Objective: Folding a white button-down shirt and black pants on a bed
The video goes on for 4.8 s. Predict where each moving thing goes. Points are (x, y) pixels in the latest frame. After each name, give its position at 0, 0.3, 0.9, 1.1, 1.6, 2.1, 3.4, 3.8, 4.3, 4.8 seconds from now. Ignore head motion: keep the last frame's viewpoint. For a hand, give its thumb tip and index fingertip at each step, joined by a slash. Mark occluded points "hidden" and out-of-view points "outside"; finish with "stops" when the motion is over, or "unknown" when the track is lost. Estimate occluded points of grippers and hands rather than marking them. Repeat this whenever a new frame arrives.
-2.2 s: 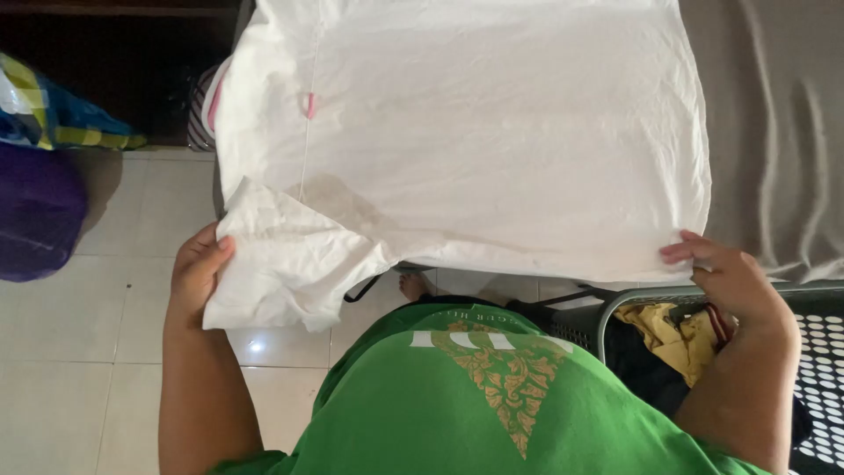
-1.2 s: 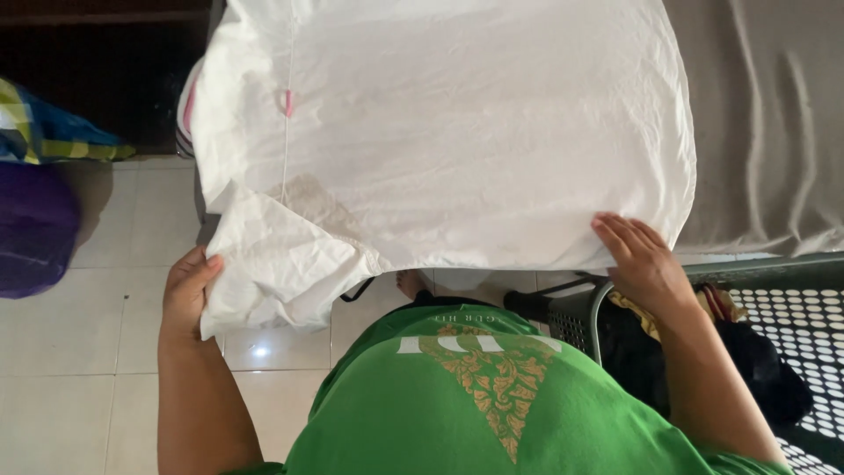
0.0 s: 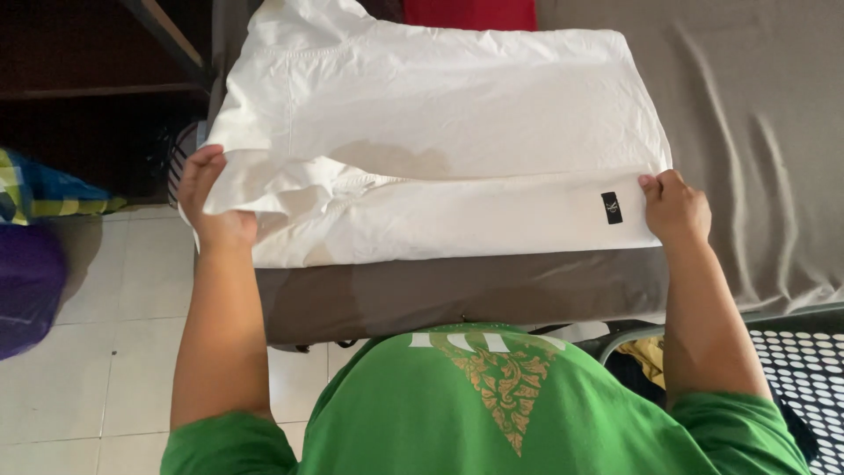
white button-down shirt: (435, 145) (421, 141) (435, 156) (438, 152) (440, 172) (447, 169) (451, 171) (449, 177) (439, 178) (441, 170)
left hand: (221, 161)/(217, 154) (215, 116)/(233, 100) (226, 245)/(225, 242) (220, 232)/(216, 257) (240, 277)/(214, 300) (239, 273)/(193, 259) (332, 269)/(329, 228) (226, 267)/(229, 261) (239, 275)/(217, 288) (432, 270)/(426, 223)
right hand: (648, 173)/(659, 195) (641, 156)/(658, 177) (683, 208)/(694, 219) (684, 209)/(689, 228) (685, 221)/(695, 242) (689, 242)/(735, 228) (612, 211)/(632, 183) (634, 212)/(651, 186) (624, 210)/(649, 184) (466, 256)/(467, 209)

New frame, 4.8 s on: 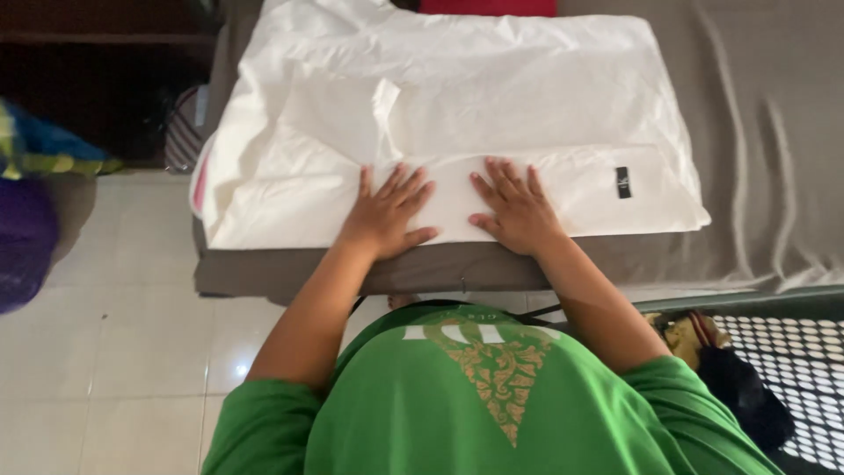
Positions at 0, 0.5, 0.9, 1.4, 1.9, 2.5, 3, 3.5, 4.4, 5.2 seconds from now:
white button-down shirt: (451, 132) (454, 127) (456, 126) (455, 133) (453, 139) (456, 131) (460, 130) (461, 139) (456, 128) (437, 121)
left hand: (436, 232)/(433, 186) (435, 237)/(434, 187) (435, 233)/(433, 183) (417, 242)/(421, 198) (314, 251)/(304, 203) (413, 233)/(413, 196) (337, 235)/(328, 191) (301, 247)/(272, 202) (367, 224)/(367, 188) (370, 209)/(379, 169)
right hand: (470, 221)/(474, 175) (631, 175)/(669, 146) (678, 168)/(726, 159) (508, 198)/(516, 156) (507, 196)/(515, 157) (532, 206)/(544, 158) (666, 182)/(704, 159) (658, 196)/(698, 177) (415, 103)/(429, 100) (375, 90)/(377, 78)

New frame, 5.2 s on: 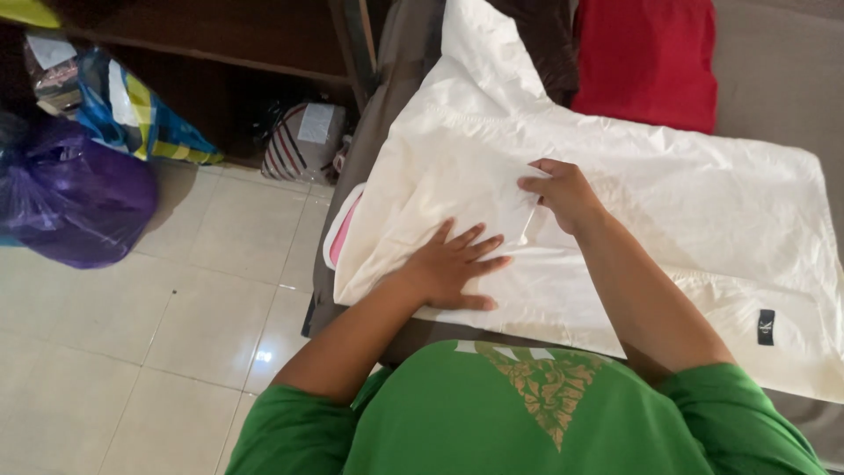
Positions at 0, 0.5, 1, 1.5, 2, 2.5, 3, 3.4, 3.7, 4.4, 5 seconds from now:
white button-down shirt: (580, 231) (575, 238) (577, 236) (580, 233) (574, 235) (574, 229) (578, 231) (582, 229) (578, 220) (592, 234) (600, 239)
left hand: (495, 307)/(505, 261) (391, 249)/(387, 237) (410, 263)/(409, 207) (408, 240)/(418, 212) (464, 244)/(469, 228) (461, 255)/(458, 216) (469, 276)/(465, 228) (473, 286)/(477, 239) (463, 288)/(475, 245) (452, 318)/(458, 261) (366, 308)/(401, 273)
right hand: (518, 183)/(519, 169) (489, 307)/(479, 299) (512, 315)/(494, 307) (526, 243)/(527, 246) (486, 261)/(484, 257) (477, 271)/(478, 232) (461, 281)/(461, 239) (514, 299)/(528, 241) (666, 292)/(700, 253) (723, 312)/(768, 281) (822, 343)/outside

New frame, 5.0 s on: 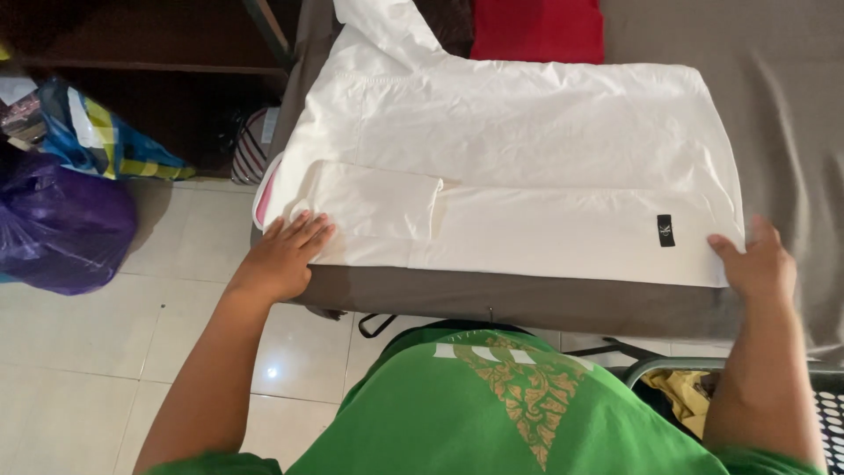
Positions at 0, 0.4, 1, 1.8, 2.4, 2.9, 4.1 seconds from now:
white button-down shirt: (501, 169) (501, 170) (513, 198) (485, 196) (489, 184) stops
left hand: (300, 262)/(330, 227) (279, 251)/(325, 225) (315, 261)/(336, 237) (412, 149)/(407, 118) (412, 146)/(407, 115) (412, 144)/(407, 113) (406, 138)/(397, 103)
right hand: (714, 236)/(760, 219) (723, 253)/(749, 219) (762, 242)/(803, 216) (660, 126)/(673, 94) (679, 132)/(692, 138) (707, 123)/(696, 118) (753, 175)/(733, 174)

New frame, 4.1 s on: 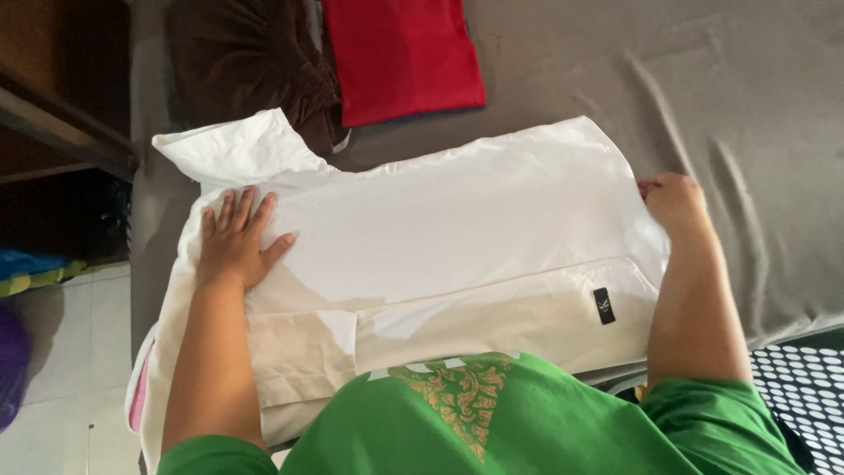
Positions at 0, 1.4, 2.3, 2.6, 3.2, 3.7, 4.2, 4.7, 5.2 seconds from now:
white button-down shirt: (402, 264) (403, 263) (404, 267) (395, 266) (425, 283) (437, 308) (429, 325) (428, 310) (421, 312)
left hand: (291, 236)/(271, 194) (322, 253)/(315, 212) (213, 209)/(201, 186) (229, 176)/(191, 147) (174, 248)/(176, 225) (216, 374)/(215, 351) (213, 446)/(196, 459) (149, 311)/(149, 289) (185, 273)/(174, 280)
right hand: (654, 193)/(636, 191) (606, 163)/(635, 140) (580, 127)/(601, 108) (582, 147)/(539, 112) (609, 171)/(597, 161) (633, 217)/(622, 208) (649, 244)/(635, 234) (651, 188)/(651, 186) (622, 203)/(641, 206)

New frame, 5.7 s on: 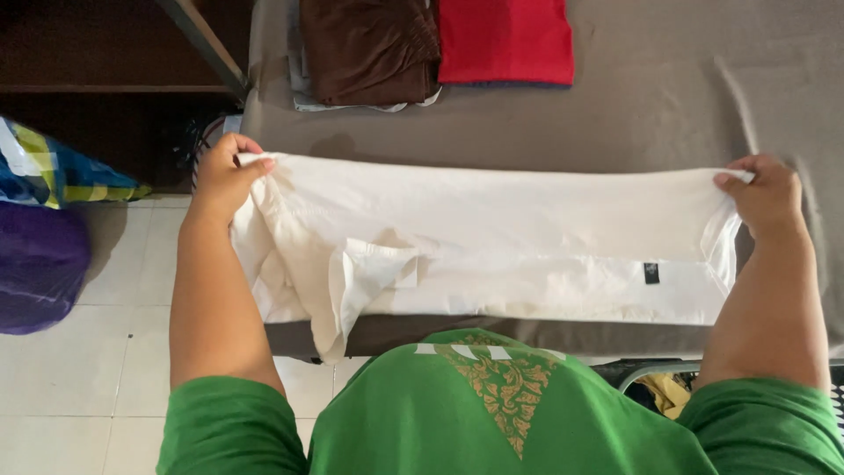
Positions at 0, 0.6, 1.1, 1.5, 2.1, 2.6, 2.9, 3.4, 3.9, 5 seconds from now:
white button-down shirt: (481, 244) (478, 243) (477, 239) (476, 238) (500, 240) (484, 239) (492, 242) (486, 236) (499, 230) (490, 241)
left hand: (271, 163)/(259, 155) (447, 220)/(455, 192) (375, 199)/(373, 165) (376, 203)/(372, 172) (315, 157)/(321, 136) (356, 188)/(353, 157) (379, 178)/(392, 143) (403, 186)/(411, 165) (288, 160)/(268, 135) (315, 235)/(320, 230)
right hand: (719, 177)/(728, 174) (455, 221)/(462, 177) (668, 178)/(700, 159) (566, 203)/(591, 164) (621, 187)/(659, 163) (591, 186)/(610, 150) (618, 177)/(656, 149) (579, 187)/(593, 151) (707, 187)/(703, 186) (429, 201)/(427, 198)

